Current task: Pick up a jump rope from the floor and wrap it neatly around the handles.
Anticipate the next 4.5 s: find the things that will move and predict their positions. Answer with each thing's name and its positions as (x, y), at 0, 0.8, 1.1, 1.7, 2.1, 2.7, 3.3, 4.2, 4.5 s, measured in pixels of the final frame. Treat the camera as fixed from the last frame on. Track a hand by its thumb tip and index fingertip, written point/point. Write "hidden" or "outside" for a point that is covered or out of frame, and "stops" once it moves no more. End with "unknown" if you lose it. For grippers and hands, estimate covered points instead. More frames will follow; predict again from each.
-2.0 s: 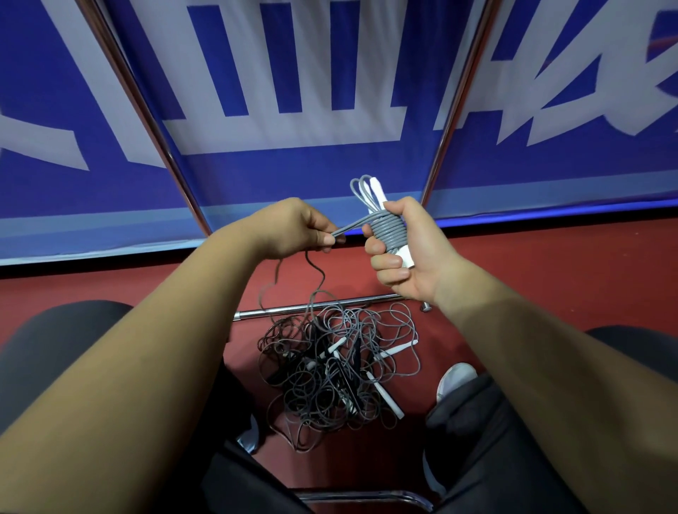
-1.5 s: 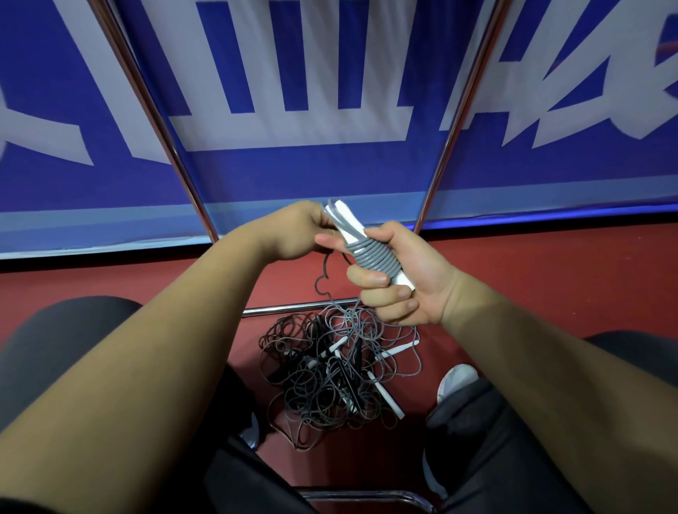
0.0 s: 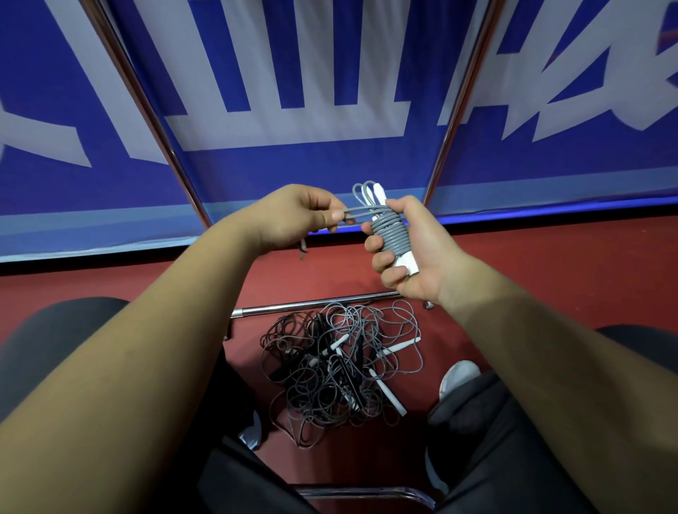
gray jump rope with white handles: (392, 233) (366, 271) (365, 270) (379, 247) (387, 241) (408, 221) (383, 244) (381, 244) (390, 240)
left hand: (340, 214)/(342, 224) (331, 237)/(344, 234) (334, 224)/(345, 219) (346, 249)/(343, 227) (358, 222)/(344, 243) (346, 229)/(345, 248) (335, 237)/(343, 240) (335, 238)/(336, 224) (349, 228)/(337, 232)
right hand: (382, 207)/(366, 230) (343, 257)/(314, 264) (339, 247)/(336, 270) (375, 205)/(361, 242) (380, 213)/(363, 234) (401, 183)/(388, 218) (365, 215)/(325, 252) (382, 208)/(362, 236) (384, 203)/(372, 230)

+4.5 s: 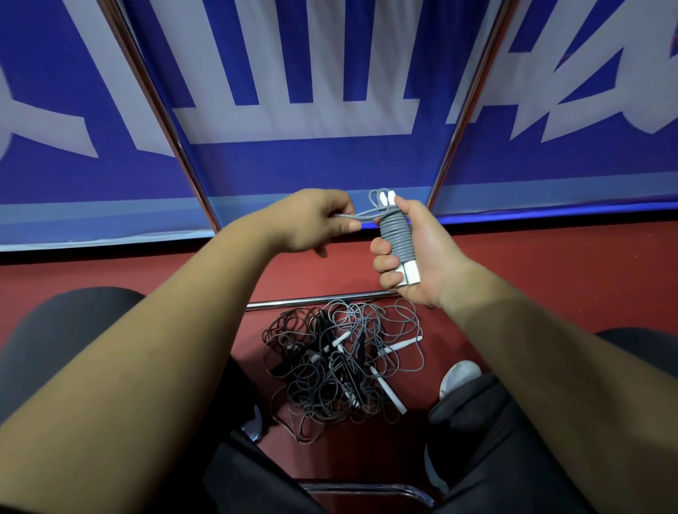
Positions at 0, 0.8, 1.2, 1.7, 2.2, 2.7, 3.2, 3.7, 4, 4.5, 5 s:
gray jump rope with white handles: (397, 237) (398, 239) (387, 264) (375, 267) (385, 253) (391, 247) (404, 233) (373, 286) (367, 286) (376, 253) (387, 255)
left hand: (356, 225)/(344, 228) (344, 209)/(345, 222) (352, 229)/(358, 233) (344, 213)/(360, 213) (359, 218)/(368, 208) (359, 224)/(345, 233) (352, 207)/(357, 218) (349, 242)/(363, 238) (350, 235)/(362, 232) (356, 215)/(365, 205) (346, 213)/(350, 205)
right hand: (392, 200)/(380, 227) (383, 203)/(373, 235) (362, 237)/(326, 250) (363, 219)/(338, 258) (384, 205)/(359, 243) (386, 198)/(372, 243) (398, 192)/(382, 230) (346, 253)/(316, 282) (338, 255)/(311, 271) (368, 223)/(352, 238) (380, 212)/(361, 234)

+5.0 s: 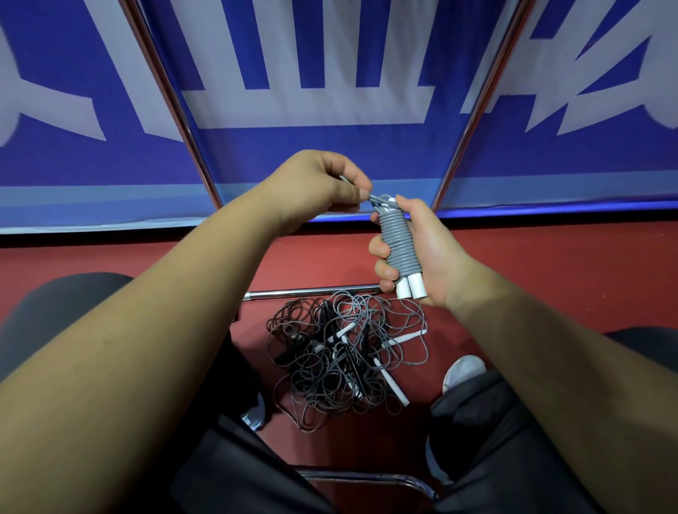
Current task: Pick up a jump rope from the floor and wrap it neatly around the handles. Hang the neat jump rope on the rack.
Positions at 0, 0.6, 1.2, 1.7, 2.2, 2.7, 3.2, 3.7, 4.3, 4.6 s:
gray jump rope with white handles: (398, 245) (397, 246) (400, 246) (396, 249) (394, 254) (380, 251) (374, 251) (332, 216) (236, 49) outside
left hand: (358, 201)/(361, 193) (353, 185)/(356, 179) (361, 208)/(379, 204) (364, 198)/(371, 206) (375, 214)/(378, 208) (332, 159)/(332, 160) (362, 158)/(350, 164) (315, 86)/(306, 105) outside outside
right hand: (392, 200)/(372, 224) (390, 205)/(373, 231) (393, 202)/(375, 234) (386, 203)/(373, 239) (385, 207)/(369, 246) (359, 204)/(355, 242) (385, 201)/(356, 224) (322, 149)/(321, 161) outside outside

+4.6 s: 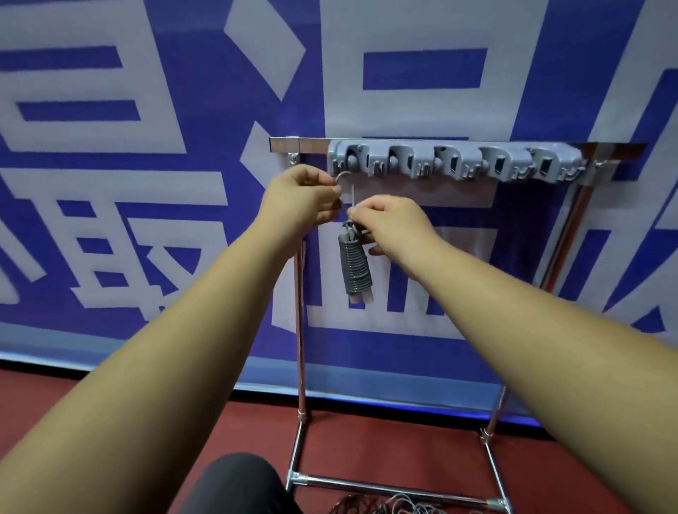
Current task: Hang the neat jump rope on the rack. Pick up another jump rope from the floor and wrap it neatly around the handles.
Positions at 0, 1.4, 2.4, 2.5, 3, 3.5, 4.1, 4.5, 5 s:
gray jump rope with white handles: (355, 264) (338, 250) stops
gray jump rope with black handles: hidden hidden hidden hidden outside (426, 467) (435, 418) (449, 433) (450, 424)
left hand: (336, 194)/(331, 188) (314, 237)/(322, 227) outside outside outside (427, 438)/(430, 440) (417, 359)/(419, 360) (435, 459)/(428, 424) (460, 466)/(456, 465)
right hand: (351, 210)/(348, 219) (372, 241)/(362, 247) outside outside outside (427, 485)/(423, 481) (427, 427)/(425, 436) (447, 407)/(445, 409) (465, 393)/(460, 395)

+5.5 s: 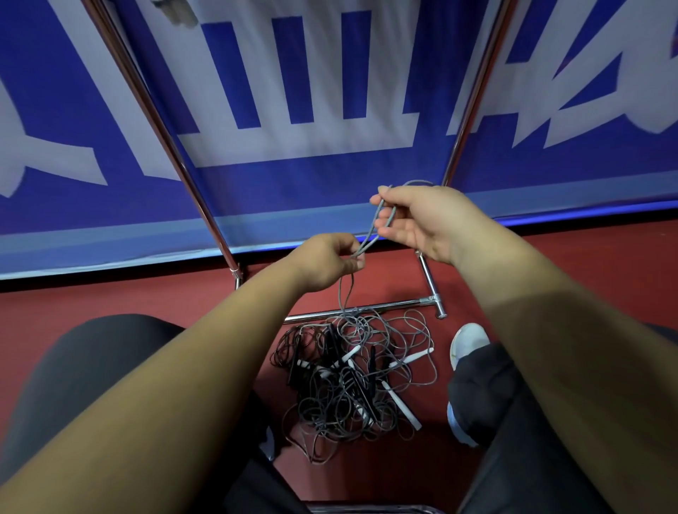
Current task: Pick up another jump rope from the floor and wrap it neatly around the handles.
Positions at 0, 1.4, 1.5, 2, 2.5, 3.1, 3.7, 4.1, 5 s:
gray jump rope with black handles: (369, 238) (365, 234) (365, 231) (387, 224) (367, 218) (367, 233) (360, 233) (368, 256) (377, 271)
left hand: (361, 264)/(358, 262) (340, 290)/(375, 279) (363, 291)/(373, 283) (351, 267)/(320, 276) (384, 281)/(380, 239) (362, 228)/(366, 238) (294, 179)/(299, 184) (329, 245)/(344, 252) (369, 234)/(368, 243)
right hand: (381, 191)/(373, 204) (378, 187)/(379, 195) (388, 179)/(389, 186) (435, 176)/(432, 180) (404, 164)/(405, 170) (427, 197)/(405, 214) (361, 214)/(348, 257) (368, 209)/(360, 213) (396, 233)/(377, 235)

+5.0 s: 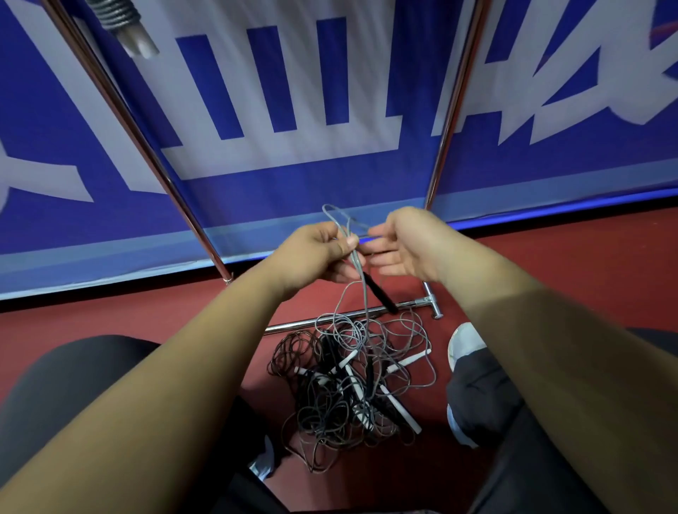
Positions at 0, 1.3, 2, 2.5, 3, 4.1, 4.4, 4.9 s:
gray jump rope with black handles: (366, 278) (394, 267) (382, 279) (375, 276) (366, 246) (354, 224) (355, 221) (364, 215)
left hand: (354, 241)/(354, 250) (343, 255)/(353, 254) (293, 246)/(288, 249) (339, 237)/(347, 238) (336, 231)/(347, 219) (333, 198)/(336, 196) (341, 200)/(340, 202) (332, 180)/(326, 199)
right hand: (382, 238)/(364, 241) (375, 240)/(370, 244) (357, 251)/(348, 271) (348, 255)/(343, 271) (363, 270)/(356, 260) (353, 259)/(339, 237) (340, 246)/(347, 244) (344, 234)/(351, 241)

